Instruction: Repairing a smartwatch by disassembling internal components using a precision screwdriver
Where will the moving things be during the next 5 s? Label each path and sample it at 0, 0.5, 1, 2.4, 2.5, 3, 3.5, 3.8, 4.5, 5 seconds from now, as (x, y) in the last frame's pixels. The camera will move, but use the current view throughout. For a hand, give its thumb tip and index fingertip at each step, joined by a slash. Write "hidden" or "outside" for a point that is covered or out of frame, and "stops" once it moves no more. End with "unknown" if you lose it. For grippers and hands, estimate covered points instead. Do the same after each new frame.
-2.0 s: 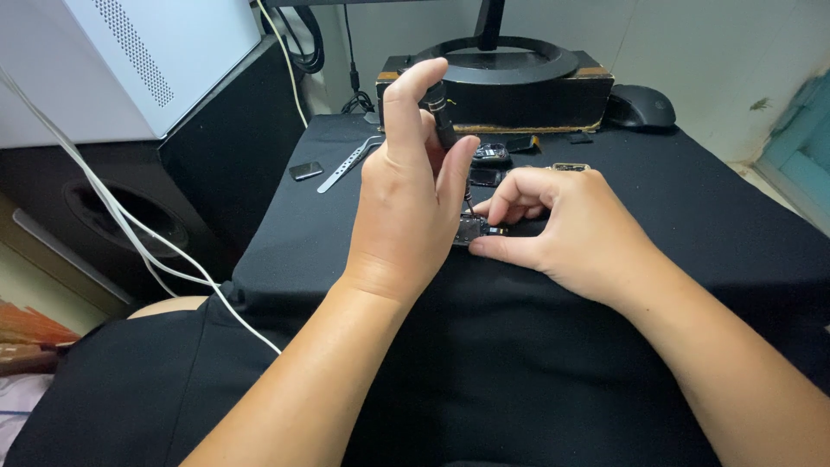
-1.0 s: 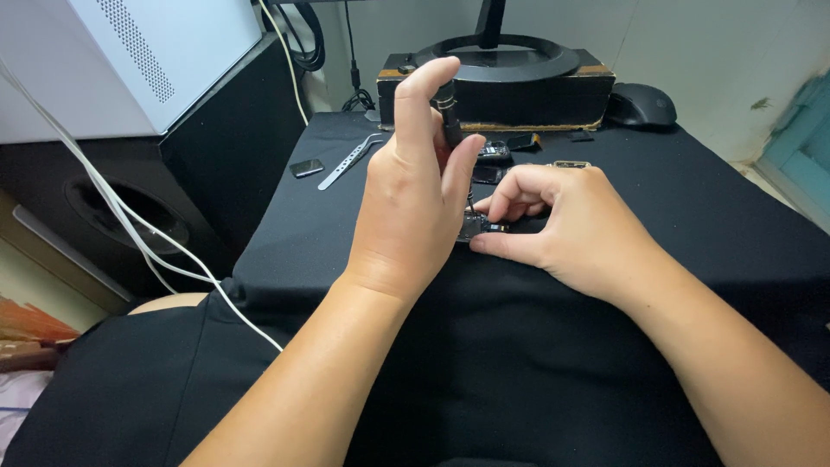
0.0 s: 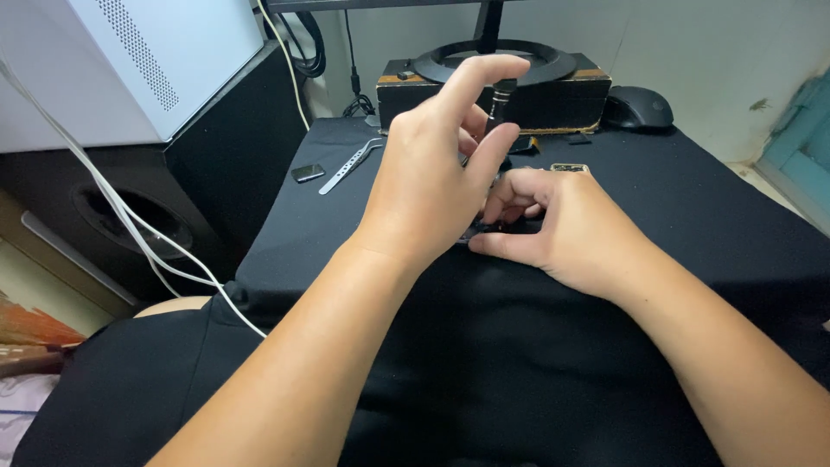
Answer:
black precision screwdriver: (490, 134) (485, 126) (488, 114) (486, 114) (489, 112) (482, 124) (484, 120) (484, 128) (480, 128) (484, 117)
left hand: (506, 133)/(522, 69) (496, 129)/(510, 74) (481, 122)/(508, 71) (490, 124)/(509, 76) (481, 121)/(511, 72) (501, 124)/(510, 77) (492, 125)/(509, 76) (501, 132)/(514, 80) (497, 130)/(509, 79) (478, 127)/(506, 73)

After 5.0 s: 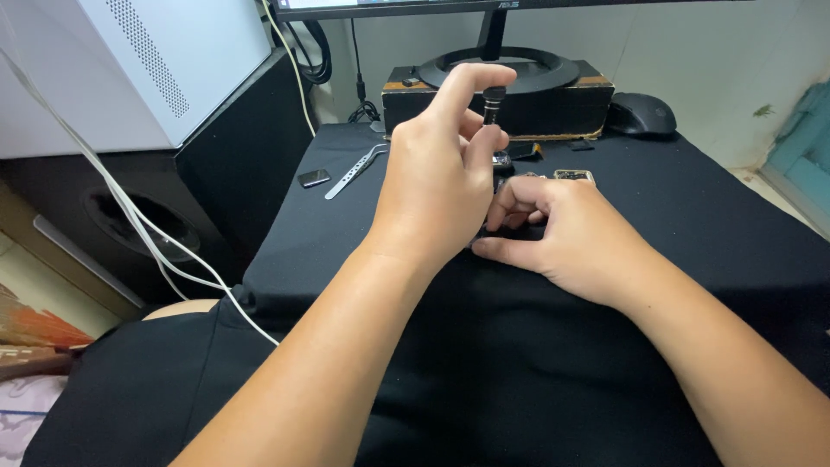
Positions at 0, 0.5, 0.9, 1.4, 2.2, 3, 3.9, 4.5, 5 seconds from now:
black precision screwdriver: (489, 125) (494, 126) (490, 134) (490, 131) (492, 124) (424, 145) (325, 169) (327, 168) (421, 155)
opened black smartwatch body: (481, 235) (481, 235) (482, 235) (484, 235) (477, 235) (463, 232) stops
left hand: (482, 135)/(510, 83) (499, 133)/(520, 89) (509, 136)/(517, 89) (501, 139)/(519, 90) (490, 135)/(516, 84) (421, 116)/(412, 57) (318, 158)/(279, 114) (320, 154)/(281, 118) (408, 132)/(373, 94)
right hand: (477, 252)/(496, 240) (477, 250)/(491, 240) (477, 249)/(491, 238) (477, 250)/(489, 239) (477, 252)/(493, 238) (477, 250)/(495, 238) (479, 246)/(474, 222) (483, 215)/(474, 207) (484, 220)/(480, 208)

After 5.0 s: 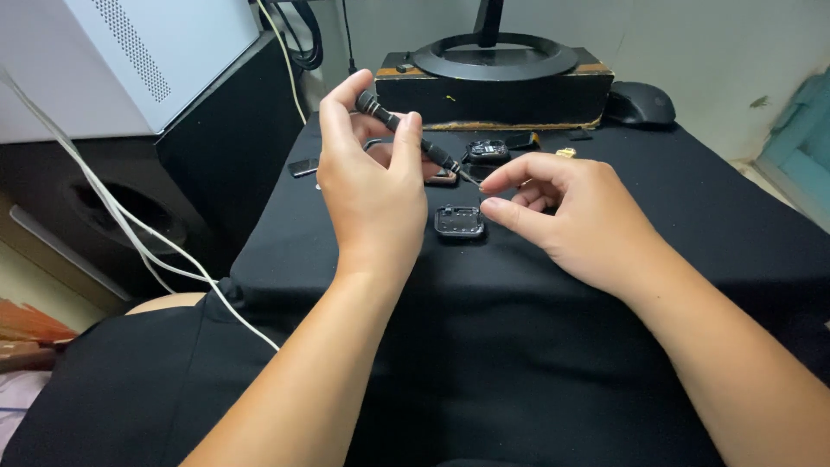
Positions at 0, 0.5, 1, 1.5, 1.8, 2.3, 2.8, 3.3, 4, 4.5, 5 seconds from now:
black precision screwdriver: (420, 143) (434, 146) (436, 148) (437, 148) (438, 149) (439, 150) (441, 150) (444, 147) (414, 140) (398, 138) (397, 139)
left hand: (407, 118)/(370, 78) (424, 122)/(389, 85) (428, 125)/(394, 87) (428, 126)/(396, 87) (429, 126)/(397, 87) (431, 127)/(398, 86) (434, 127)/(400, 87) (452, 141)/(415, 84) (409, 126)/(366, 91) (388, 122)/(344, 98) (385, 124)/(343, 99)
right hand: (485, 211)/(481, 199) (494, 209)/(493, 203) (493, 207)/(494, 208) (493, 208)/(496, 209) (494, 207)/(495, 211) (493, 207)/(494, 213) (496, 208)/(495, 211) (493, 208)/(499, 214) (478, 240)/(476, 200) (476, 247)/(461, 205) (477, 242)/(466, 238)

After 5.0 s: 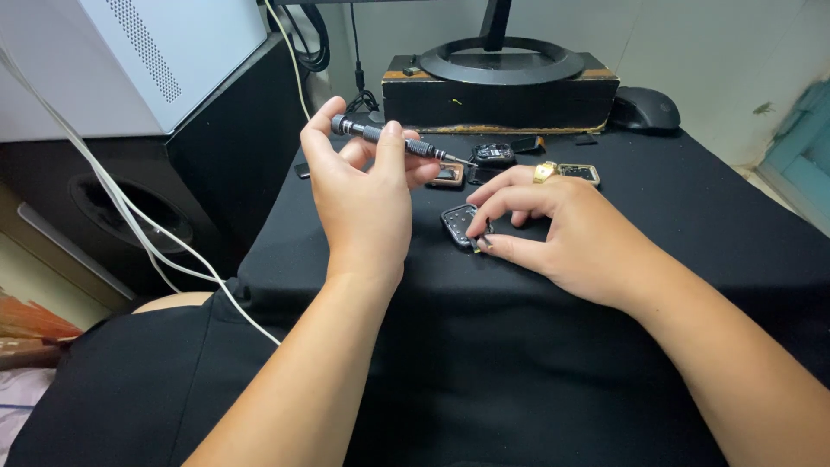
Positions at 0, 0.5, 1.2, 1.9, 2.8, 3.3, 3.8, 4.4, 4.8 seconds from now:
black precision screwdriver: (401, 143) (399, 142) (400, 143) (398, 145) (396, 133) (429, 134) (441, 134) (488, 131) (487, 113)
opened black smartwatch body: (464, 224) (463, 225) (463, 227) (463, 226) (462, 221) (471, 222) (474, 221) (490, 222) (494, 221)
left hand: (390, 127)/(348, 102) (387, 128)/(346, 105) (388, 130)/(347, 106) (386, 130)/(345, 107) (395, 130)/(343, 72) (438, 141)/(404, 66) (453, 145)/(429, 67) (491, 142)/(512, 66) (485, 121)/(511, 65)
right hand: (480, 246)/(468, 241) (479, 246)/(468, 242) (480, 247)/(471, 246) (481, 243)/(475, 245) (479, 237)/(480, 230) (488, 230)/(485, 225) (488, 229)/(482, 225) (475, 240)/(486, 229) (477, 239)/(488, 225)

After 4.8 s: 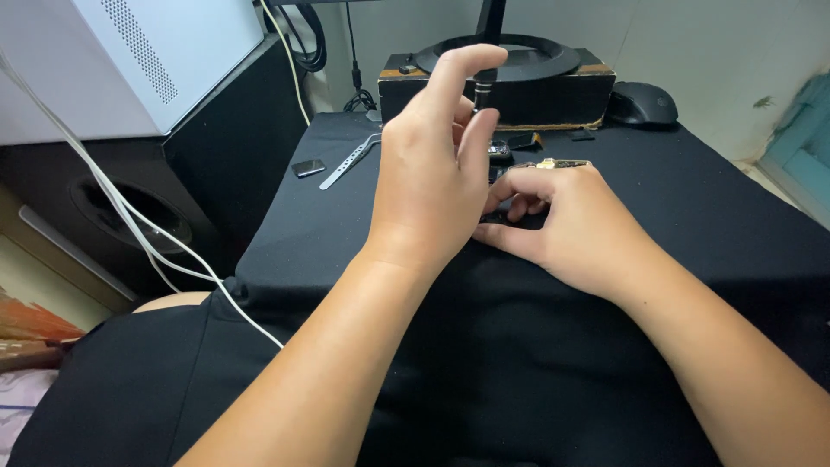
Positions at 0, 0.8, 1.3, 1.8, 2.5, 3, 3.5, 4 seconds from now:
left hand: (477, 118)/(501, 61) (472, 116)/(500, 63) (495, 119)/(502, 65) (481, 118)/(499, 63) (486, 132)/(495, 69) (479, 121)/(499, 63) (473, 120)/(499, 62) (488, 127)/(500, 66)

